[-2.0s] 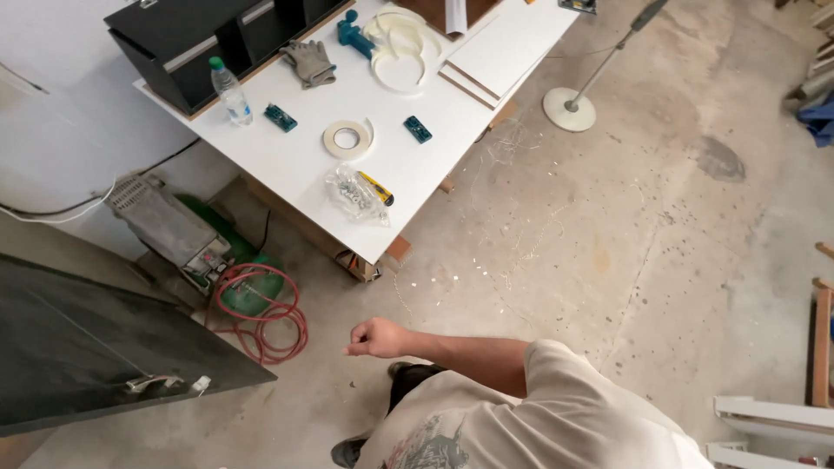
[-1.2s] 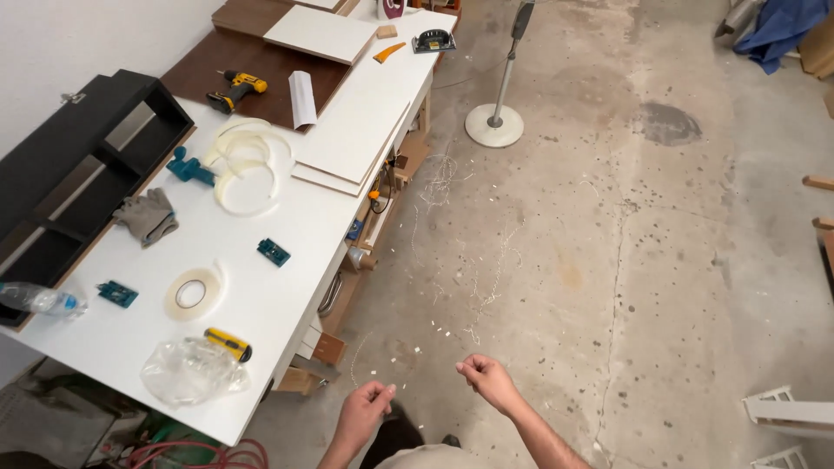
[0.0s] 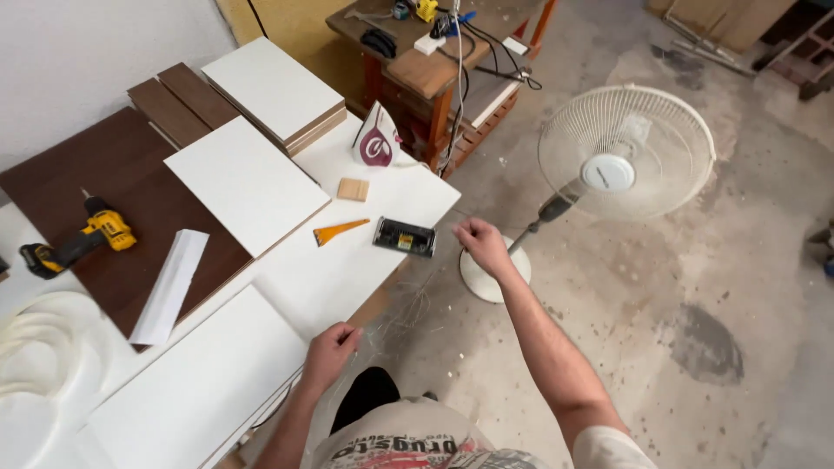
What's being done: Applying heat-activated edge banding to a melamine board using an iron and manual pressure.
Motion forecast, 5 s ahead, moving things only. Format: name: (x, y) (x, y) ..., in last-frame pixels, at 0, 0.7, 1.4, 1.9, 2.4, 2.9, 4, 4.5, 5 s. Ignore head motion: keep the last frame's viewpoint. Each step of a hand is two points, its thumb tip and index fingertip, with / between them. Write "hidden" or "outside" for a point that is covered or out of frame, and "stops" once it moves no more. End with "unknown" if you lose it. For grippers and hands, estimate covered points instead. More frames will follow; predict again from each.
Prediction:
short red pencil: hidden hidden hidden hidden hidden (338, 364) outside outside outside
left hand: (359, 331)/(354, 350) (370, 221)/(374, 229) (393, 188)/(398, 196) (381, 199)/(388, 206) (361, 250)/(365, 253) (340, 379)/(338, 376) (206, 461)/(194, 464) stops
right hand: (454, 228)/(465, 241) (407, 34)/(409, 34) stops

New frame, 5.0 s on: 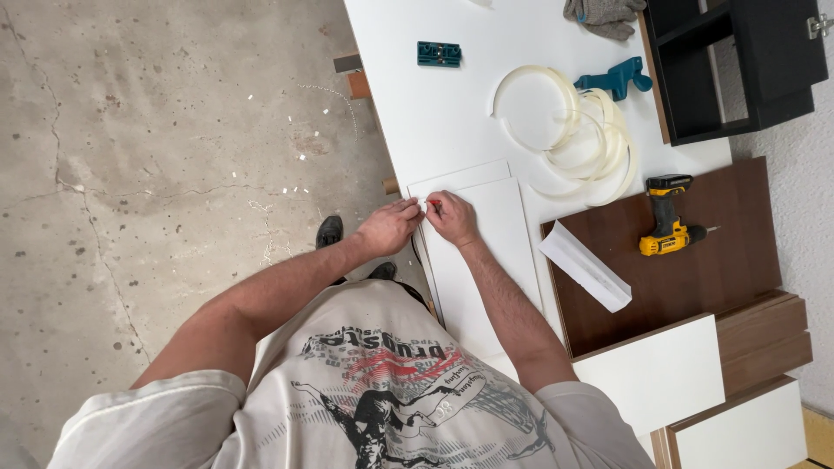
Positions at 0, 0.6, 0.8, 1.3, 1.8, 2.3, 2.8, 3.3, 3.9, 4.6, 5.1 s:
short red pencil: (430, 203) (432, 203) (432, 201) (456, 217) (494, 369) (521, 350) (553, 328) (472, 76) hidden hidden hidden
white melamine board: (480, 267) (480, 267) (480, 267) (484, 262) (483, 271) (484, 279) (500, 246) (303, 8) outside outside outside
left hand: (414, 230)/(421, 216) (413, 229)/(420, 215) (413, 230)/(421, 215) (409, 228)/(418, 215) (429, 197)/(432, 187) (459, 204)/(449, 189) (468, 151)/(442, 146) outside outside outside outside
right hand: (427, 203)/(429, 201) (431, 201)/(431, 198) (431, 202)/(431, 198) (458, 218)/(456, 215) (490, 372)/(497, 372) (503, 345)/(498, 352) (545, 321)/(549, 322) (458, 84)/(468, 77) outside outside outside

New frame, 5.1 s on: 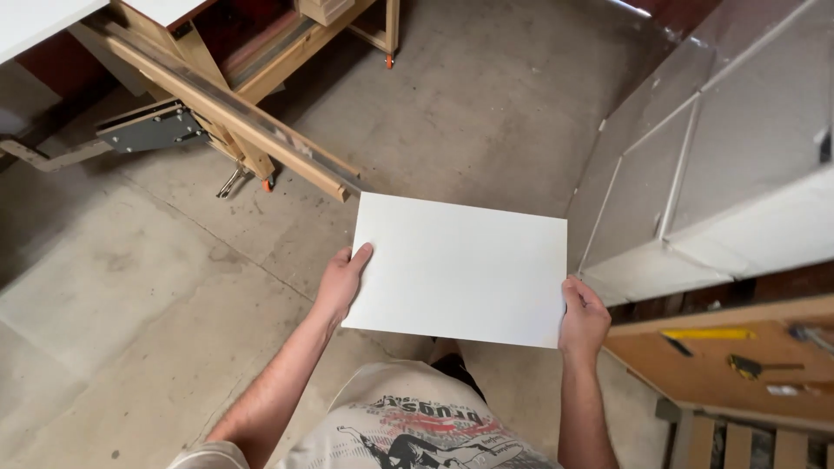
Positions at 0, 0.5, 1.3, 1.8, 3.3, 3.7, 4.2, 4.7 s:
short red pencil: hidden hidden hidden hidden (493, 23) (480, 154) (421, 434) outside
white melamine board: (459, 271) (469, 52) outside outside hidden hidden hidden hidden
left hand: (369, 247)/(365, 255) (405, 45)/(388, 61) outside outside (492, 59)/(490, 61) (507, 196)/(503, 199) (494, 419)/(488, 420) outside
right hand: (566, 285)/(571, 281) (547, 21)/(549, 26) outside outside (476, 48)/(482, 55) (466, 173)/(472, 185) (405, 424)/(414, 433) outside

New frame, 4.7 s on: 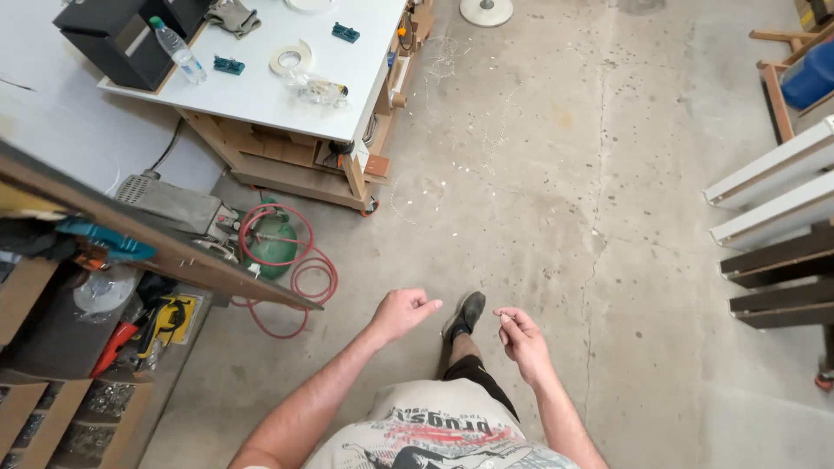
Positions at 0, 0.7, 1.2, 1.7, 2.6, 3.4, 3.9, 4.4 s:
short red pencil: (502, 315) (516, 43) outside outside outside outside stops
left hand: (435, 307)/(422, 317) (466, 74)/(465, 84) outside outside outside outside outside outside
right hand: (506, 320)/(496, 315) (519, 40)/(513, 48) outside outside outside outside outside outside

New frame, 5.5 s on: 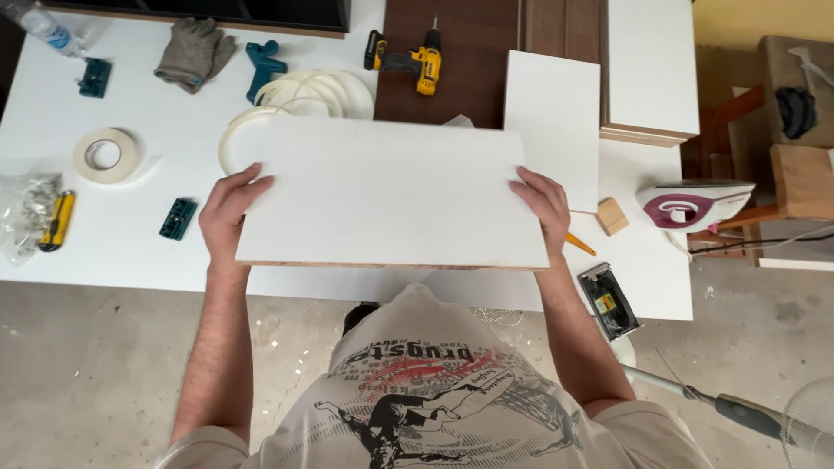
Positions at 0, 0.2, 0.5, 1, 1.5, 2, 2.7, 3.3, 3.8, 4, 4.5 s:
white melamine board with raw chipboard edge: (391, 193) (393, 208) (395, 208) (394, 204) (393, 200) (392, 199) (392, 201) (392, 201) (392, 201) (392, 201) (372, 199)
wide white melamine panel: (554, 120) (554, 120) (554, 120) (554, 120) (554, 120) (557, 86) (548, 94) stops
black hand sander: (607, 301) (607, 301) (607, 301) (607, 301) (607, 301) (607, 301) (655, 299) (569, 229) (536, 205) stops
left hand: (272, 198)/(266, 183) (296, 212)/(287, 201) (320, 221)/(299, 214) (323, 216)/(295, 205) (323, 214)/(295, 213) (315, 217)/(294, 215) (334, 248)/(319, 239) (382, 262)/(370, 252) (353, 260)/(346, 250) (307, 243)/(306, 240) (278, 177)/(276, 175)
right hand: (510, 203)/(510, 187) (485, 212)/(492, 200) (473, 223)/(492, 225) (488, 220)/(501, 213) (541, 194)/(524, 202) (532, 170)/(524, 170) (631, 302)/(660, 296) (570, 235)/(568, 216) (508, 170)/(503, 159) (452, 188)/(446, 167) (438, 198)/(433, 188)

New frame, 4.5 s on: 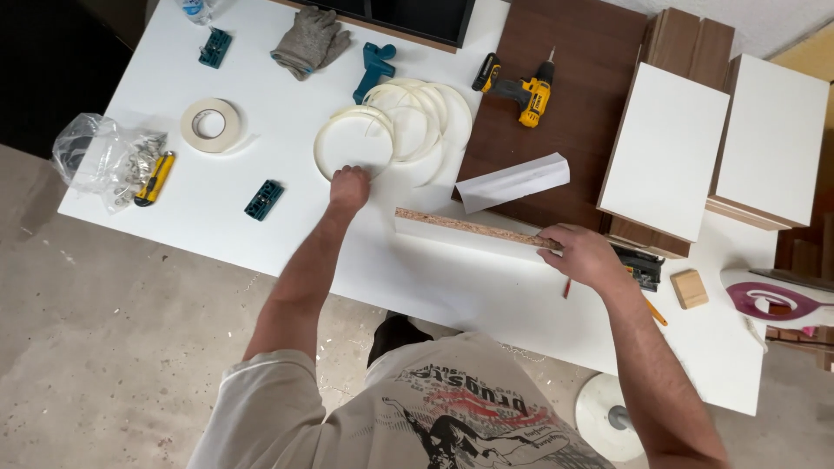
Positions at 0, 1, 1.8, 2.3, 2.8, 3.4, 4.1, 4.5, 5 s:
white melamine board with raw chipboard edge: (472, 234) (476, 240) (488, 241) (488, 241) (500, 248) (539, 296) (528, 288) (525, 287) (567, 329)
curled white edge banding strip: (371, 137) (452, 70) (585, 186) (640, 236) (596, 244) (636, 298) (627, 315) (637, 330) (533, 410)
curled white edge banding strip: (353, 143) (353, 143) (332, 171) (385, 127) (388, 138) stops
left hand: (366, 181)/(363, 178) (432, 89)/(427, 88) (368, 179)/(350, 182) (385, 156)/(387, 160) (410, 220)/(393, 203) (440, 272)/(427, 259) (447, 271)/(437, 250) (443, 275)/(435, 254) (491, 373)/(500, 350)
right hand: (543, 250)/(537, 238) (533, 254)/(539, 232) (588, 208)/(604, 217) (681, 257)/(675, 278) (627, 271)/(599, 265) (674, 321)/(644, 306) (612, 314)/(591, 326) (633, 322)/(611, 334) (590, 420)/(595, 423)

